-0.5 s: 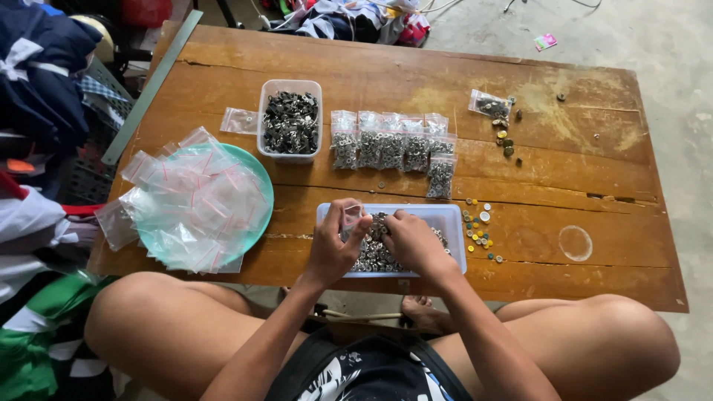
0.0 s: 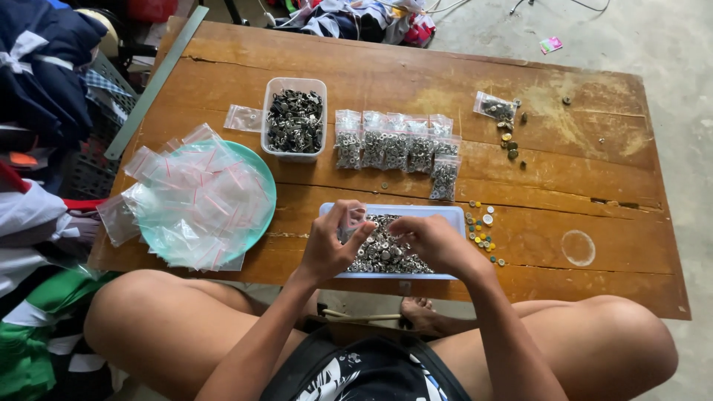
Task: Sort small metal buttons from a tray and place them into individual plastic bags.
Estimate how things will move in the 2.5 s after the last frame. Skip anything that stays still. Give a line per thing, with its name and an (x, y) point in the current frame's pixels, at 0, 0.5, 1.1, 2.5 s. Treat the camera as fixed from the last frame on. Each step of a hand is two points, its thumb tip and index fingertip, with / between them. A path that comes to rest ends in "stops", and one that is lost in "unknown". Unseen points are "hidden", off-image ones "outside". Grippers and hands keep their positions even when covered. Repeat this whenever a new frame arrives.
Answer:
small clear zip bag: (351, 224) (356, 229) (357, 233) (383, 236)
pinch of small metal buttons: (396, 234) (388, 238) (419, 230) (412, 225)
left hand: (376, 226)/(365, 210) (378, 233)/(369, 218) (377, 235)/(368, 221) (393, 249)/(390, 227)
right hand: (407, 239)/(393, 236) (389, 246)/(383, 240) (418, 237)/(411, 229) (420, 222)/(408, 214)

